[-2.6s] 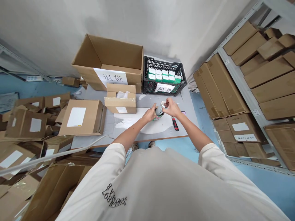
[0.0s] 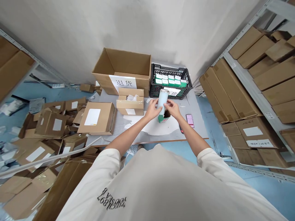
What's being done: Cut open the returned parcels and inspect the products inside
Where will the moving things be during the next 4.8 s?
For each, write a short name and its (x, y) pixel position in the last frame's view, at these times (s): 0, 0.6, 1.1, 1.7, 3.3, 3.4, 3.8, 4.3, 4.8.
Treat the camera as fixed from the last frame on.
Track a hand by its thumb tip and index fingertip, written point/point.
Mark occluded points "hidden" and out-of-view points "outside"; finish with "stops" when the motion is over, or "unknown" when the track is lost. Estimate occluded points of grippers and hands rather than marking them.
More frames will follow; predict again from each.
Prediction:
pale blue bottle: (162, 102) (163, 103) (162, 101) (162, 102) (169, 110) (168, 111) (164, 115) hidden hidden
right hand: (163, 104)/(164, 101) (163, 103)/(166, 101) (164, 104)/(164, 98) (167, 101)/(165, 99) (170, 111)/(171, 103) (167, 113)/(169, 107) (164, 118)/(166, 110) (167, 115)/(167, 111) (168, 117)/(167, 114)

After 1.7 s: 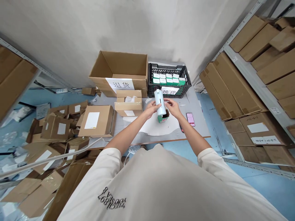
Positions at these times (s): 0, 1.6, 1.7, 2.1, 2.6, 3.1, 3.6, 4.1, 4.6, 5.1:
green and white product box: (163, 117) hidden (163, 115) (162, 115) (163, 116) (164, 116) (164, 116) (164, 118) (185, 84) (186, 67)
pale blue bottle: (160, 103) (168, 110) (166, 111) (164, 114) hidden hidden hidden hidden hidden hidden
right hand: (164, 102)/(163, 99) (168, 111)/(170, 103) (166, 113)/(168, 107) (163, 118)/(165, 110) (167, 115)/(167, 110) (168, 117)/(167, 114) (166, 120)/(166, 118) (166, 121)/(166, 117) (184, 88)/(189, 83) (184, 71)/(187, 68)

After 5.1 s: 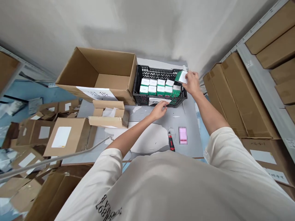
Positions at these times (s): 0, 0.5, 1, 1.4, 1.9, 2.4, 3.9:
green and white product box: (181, 77) (178, 84) (176, 86) stops
open cardboard parcel with white padding: (109, 115) (109, 115) (109, 115) (109, 115) (110, 117) (116, 116) (17, 141)
left hand: (165, 108)/(169, 104) (162, 108)/(167, 105) (160, 108)/(164, 106) (154, 111)/(158, 108) (117, 120)/(120, 115) (105, 129)/(105, 122) (19, 174)/(7, 170)
right hand: (178, 81)/(183, 77) (174, 87)/(177, 82) (175, 92)/(175, 89) (166, 96)/(164, 94) (130, 121)/(130, 120) (122, 128)/(123, 126) (49, 145)/(44, 138)

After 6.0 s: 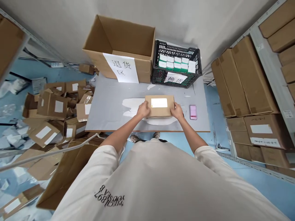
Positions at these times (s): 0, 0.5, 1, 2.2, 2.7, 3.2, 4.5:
taped cardboard parcel with white labels: (159, 106) (160, 106) (161, 101) (161, 101) (159, 106) (161, 106) (151, 104)
left hand: (148, 109)/(148, 103) (150, 101)/(146, 95) (147, 95)/(144, 92) (148, 98)/(145, 92) unknown
right hand: (171, 109)/(173, 102) (171, 102)/(174, 97) (176, 97)/(177, 97) (174, 101)/(177, 97) (170, 109)/(175, 105) (173, 98)/(177, 95) (162, 104)/(159, 102)

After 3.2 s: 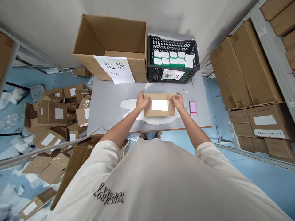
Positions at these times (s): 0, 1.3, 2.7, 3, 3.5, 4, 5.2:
taped cardboard parcel with white labels: (159, 105) (149, 104) (163, 104) (150, 103) (142, 106) (150, 108) (152, 108)
left hand: (148, 97)/(143, 90) (152, 107)/(152, 105) (155, 109)/(159, 106) (159, 109)/(157, 106) (127, 112)/(129, 106) (137, 115)/(139, 110) (144, 117)/(146, 113)
right hand: (171, 96)/(175, 92) (160, 104)/(157, 102) (168, 109)/(173, 101) (164, 105)/(161, 99) (153, 110)/(154, 106) (163, 115)/(164, 110) (182, 116)/(183, 113)

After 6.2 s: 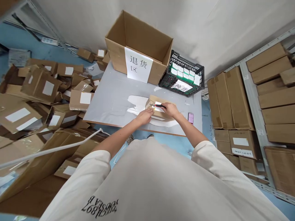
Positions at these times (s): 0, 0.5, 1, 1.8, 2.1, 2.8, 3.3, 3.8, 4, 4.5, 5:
red and black utility knife: (161, 106) (162, 106) (163, 106) (177, 112) (182, 114) (185, 116) (181, 115) (182, 115) (180, 113) (180, 116) (181, 122)
left hand: (150, 118)/(156, 114) (150, 117)/(155, 114) (150, 117)/(155, 114) (149, 115)/(151, 114) (150, 114)/(151, 114) (163, 119)/(165, 111) stops
right hand: (161, 107)/(160, 106) (163, 108)/(162, 108) (163, 108)/(163, 108) (179, 113)/(178, 113) (185, 115)/(183, 115) (185, 117)/(182, 118) (181, 116)/(181, 118) (181, 116)/(180, 117) (180, 115)/(179, 115) (178, 118)/(180, 119) (178, 121)/(179, 123)

